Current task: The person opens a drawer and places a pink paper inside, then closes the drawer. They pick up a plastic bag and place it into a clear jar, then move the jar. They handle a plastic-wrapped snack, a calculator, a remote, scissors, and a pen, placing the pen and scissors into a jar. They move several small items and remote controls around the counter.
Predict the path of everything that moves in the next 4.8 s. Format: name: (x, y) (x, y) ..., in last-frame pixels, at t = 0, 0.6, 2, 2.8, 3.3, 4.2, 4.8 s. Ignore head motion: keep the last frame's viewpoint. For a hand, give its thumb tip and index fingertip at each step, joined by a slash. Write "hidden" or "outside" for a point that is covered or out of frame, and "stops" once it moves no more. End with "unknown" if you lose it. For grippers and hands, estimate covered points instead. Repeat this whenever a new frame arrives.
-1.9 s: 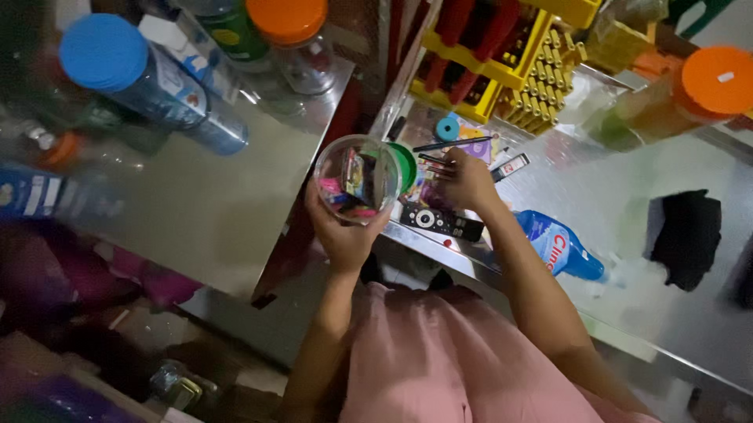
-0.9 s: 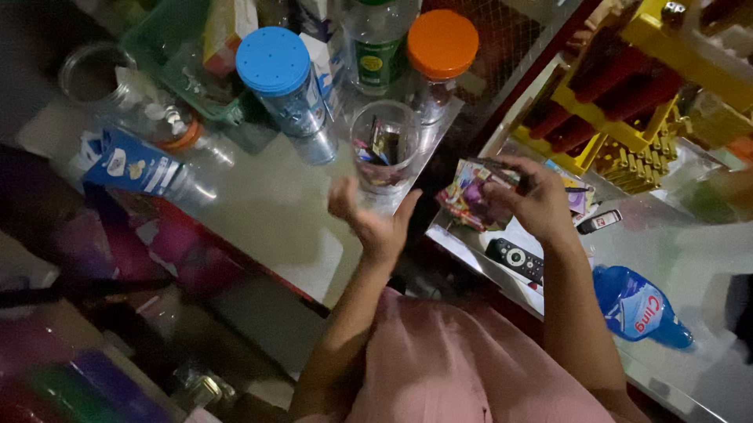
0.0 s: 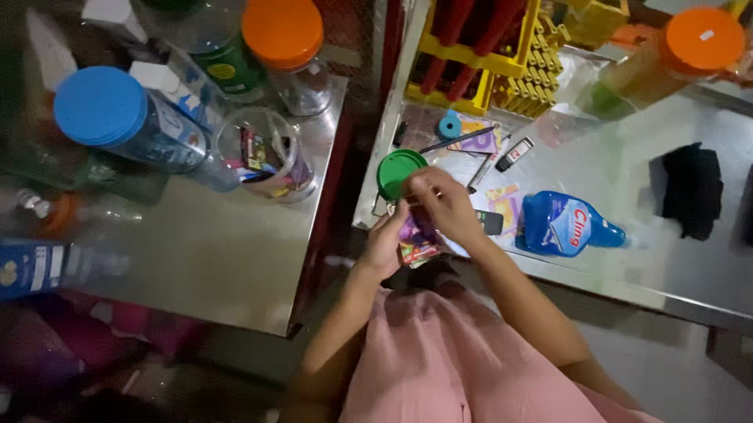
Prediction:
stack of dark pink picture cards: (416, 235) (386, 232) (179, 183) hidden hidden hidden hidden
thin black pen: (456, 139) (440, 172) (82, 230) hidden hidden hidden hidden
red, blue and yellow card with white back: (459, 172) (459, 172) (459, 172) (443, 215) (447, 227) stops
purple and yellow card: (475, 137) (475, 137) (475, 137) (475, 137) (469, 173) (556, 236) (529, 242)
white marker pen: (482, 172) (482, 172) (482, 172) (473, 213) (504, 203) stops
left hand: (398, 202)/(422, 197) (378, 209)/(379, 198) (189, 177)/(149, 150) (442, 225)/(433, 201) (463, 224)/(456, 206) (454, 214)/(460, 190) (450, 201)/(471, 191)
right hand: (413, 187)/(412, 184) (444, 166)/(436, 157) (249, 189)/(230, 169) (494, 205)/(492, 191) (456, 186)/(464, 158) (513, 247)/(511, 226) (512, 262)/(513, 226)

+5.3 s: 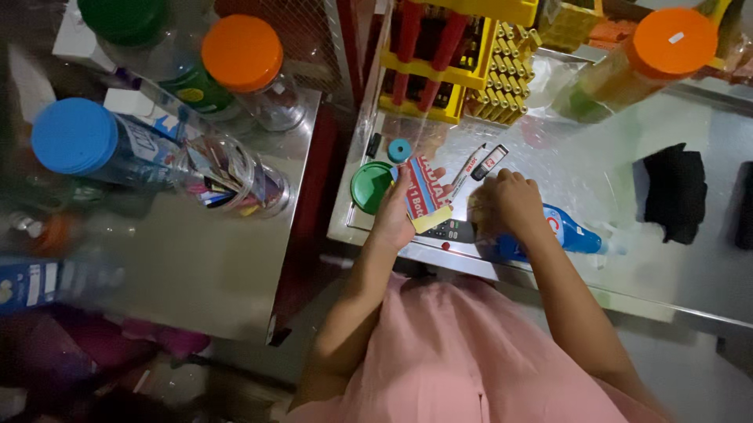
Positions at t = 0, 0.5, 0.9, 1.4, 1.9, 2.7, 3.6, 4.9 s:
green jar lid: (374, 187) (374, 187) (374, 187) (374, 187) (374, 187) (374, 187) (374, 187) (359, 184)
red, blue and yellow card with white back: (425, 193) (425, 196) (429, 196) (423, 199) (420, 201) (310, 230) (139, 170) (179, 178)
purple and yellow card: (480, 207) (481, 198) (476, 198) (469, 195) (474, 181) hidden hidden hidden
yellow and lilac card: (481, 217) (481, 217) (472, 211) (467, 207) (473, 193) hidden hidden hidden
left hand: (399, 166)/(424, 159) (408, 168)/(429, 162) (415, 179)/(433, 160) (410, 184)/(428, 167) (400, 174)/(422, 167) (260, 240)/(279, 216) (149, 191)/(106, 159) (361, 219)/(329, 158)
right hand: (488, 210)/(483, 192) (478, 211)/(489, 178) (472, 218)/(484, 183) (473, 219)/(488, 178) (484, 181)/(496, 160) (323, 227)/(311, 206) (117, 175)/(120, 156) (374, 165)/(354, 141)

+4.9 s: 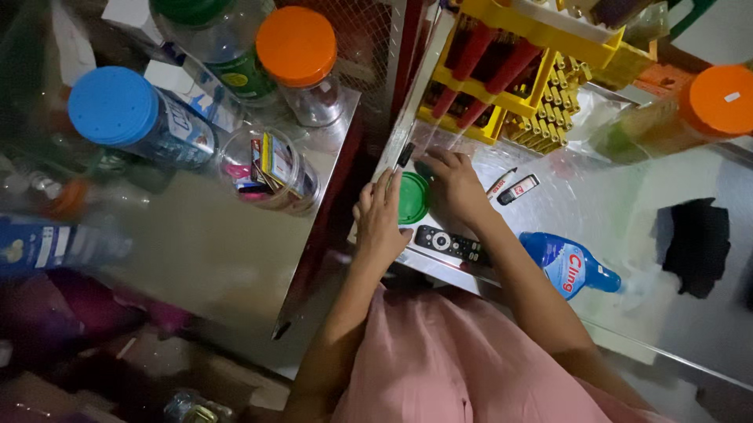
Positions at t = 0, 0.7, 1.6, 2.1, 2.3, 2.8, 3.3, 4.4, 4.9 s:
green jar lid: (408, 197) (372, 197) (277, 219) (257, 259) stops
white marker pen: (501, 183) (501, 183) (501, 183) (501, 183) (501, 183) (480, 202) (489, 207) (329, 237) (94, 230)
black marker cap: (406, 154) (394, 147) (337, 210) (431, 213) (483, 225) (543, 210) (516, 209) (370, 214) hidden
small round blue spool: hidden hidden (354, 227) (451, 228) (508, 237) (575, 229) hidden hidden hidden
left hand: (412, 232)/(396, 169) (385, 225)/(347, 174) (297, 238)/(234, 221) (428, 221)/(424, 216) (476, 227)/(464, 226) (479, 213)/(478, 202) (480, 218)/(489, 203) (315, 269)/(288, 242) (120, 232)/(112, 215)
right hand: (434, 182)/(421, 156) (392, 164)/(402, 135) (332, 223)/(329, 204) (427, 245)/(430, 214) (483, 245)/(479, 227) (549, 217)/(556, 207) (531, 214)/(532, 206) (377, 208)/(375, 221) (270, 197)/(263, 196)

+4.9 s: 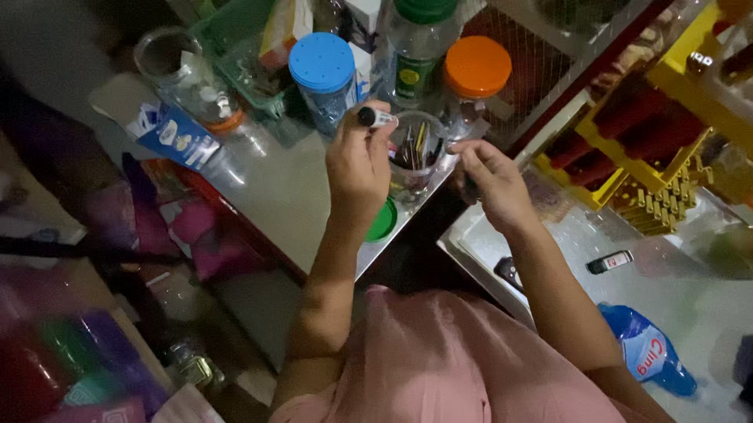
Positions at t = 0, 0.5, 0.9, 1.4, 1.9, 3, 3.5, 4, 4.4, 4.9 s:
clear plastic jar of small items: (414, 153) (414, 153) (414, 153) (414, 153) (414, 153) (414, 153) (414, 153) (414, 153) (427, 146) (361, 140)
white marker pen: (376, 118) (386, 141) (414, 114) stops
small round blue spool: hidden (450, 138) (408, 161) (419, 143) stops
small black case with white label: (609, 261) (609, 261) (609, 261) (609, 261) (609, 261) (573, 246) (550, 214) (488, 124) (454, 142) hidden
black remote with white ring: (509, 273) (509, 273) (509, 273) (509, 273) (496, 295) (555, 242) stops
left hand: (385, 127)/(383, 114) (400, 149)/(385, 129) (392, 146)/(379, 127) (542, 228)/(550, 177) (529, 285)/(538, 247) (507, 304)/(499, 296) (472, 214)/(465, 209) (453, 185)/(415, 156) (449, 175)/(406, 129) (575, 239)/(569, 194)
right hand: (468, 152)/(453, 152) (439, 155)/(448, 119) (418, 160)/(418, 134) (485, 185)/(477, 178) (663, 245)/(637, 273) (572, 253)/(588, 234) (550, 224)/(558, 196) (501, 123)/(511, 98) (467, 128)/(474, 114) (589, 232)/(573, 249)

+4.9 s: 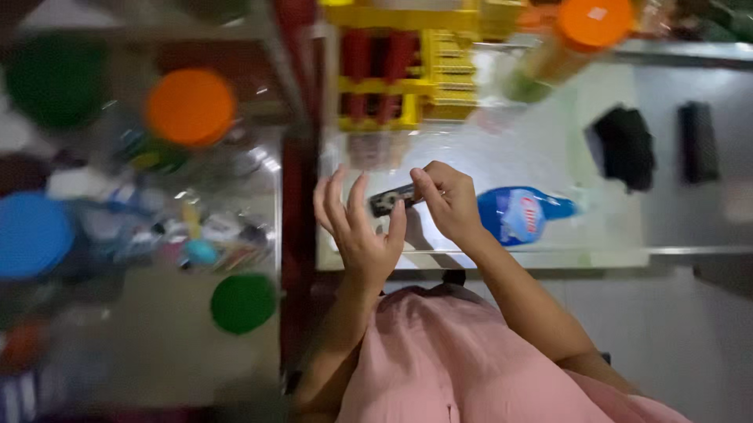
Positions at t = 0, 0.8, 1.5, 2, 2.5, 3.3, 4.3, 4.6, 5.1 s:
green jar lid: (244, 303) (244, 303) (244, 303) (244, 303) (244, 303) (244, 303) (244, 303) (148, 357) (153, 312)
black remote with white ring: (400, 199) (400, 199) (400, 199) (400, 199) (398, 186) (217, 353) (117, 346) (149, 347) (149, 347)
black remote with many buttons: (698, 142) (698, 142) (673, 147) (505, 186) (339, 285) outside outside outside outside
left hand: (401, 201)/(364, 175) (628, 211)/(630, 176) (627, 199)/(627, 174) (486, 197)/(472, 186) (362, 267)/(347, 260) (155, 415)/(142, 403) (112, 397)/(40, 404) (85, 408)/(9, 411) (155, 336)/(90, 322)
right hand: (415, 175)/(418, 193) (636, 186)/(649, 185) (636, 170)/(670, 151) (508, 218)/(507, 174) (410, 188)/(399, 169) (235, 374)/(215, 341) (96, 391)/(97, 354) (163, 388)/(130, 339) (110, 397)/(105, 318)

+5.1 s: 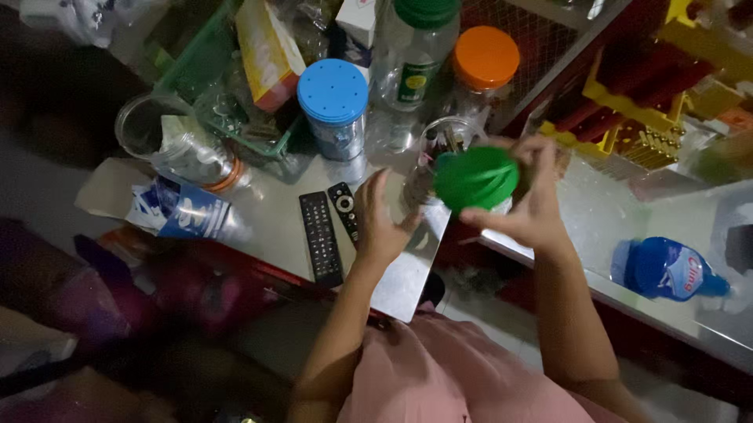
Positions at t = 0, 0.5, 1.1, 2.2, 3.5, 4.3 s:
clear plastic jar of small items: (445, 153) (454, 176) (453, 184) (458, 187) (461, 157) (452, 159)
green jar lid: (475, 179) (466, 157) (464, 165) (470, 163) (416, 167) (396, 168)
left hand: (421, 207)/(385, 168) (483, 199)/(435, 142) (479, 203)/(438, 145) (473, 212)/(432, 149) (451, 197)/(389, 151) (433, 193)/(373, 155)
right hand: (464, 219)/(509, 152) (470, 195)/(494, 131) (471, 205)/(463, 138) (478, 225)/(511, 136) (440, 201)/(502, 139) (439, 198)/(494, 133)

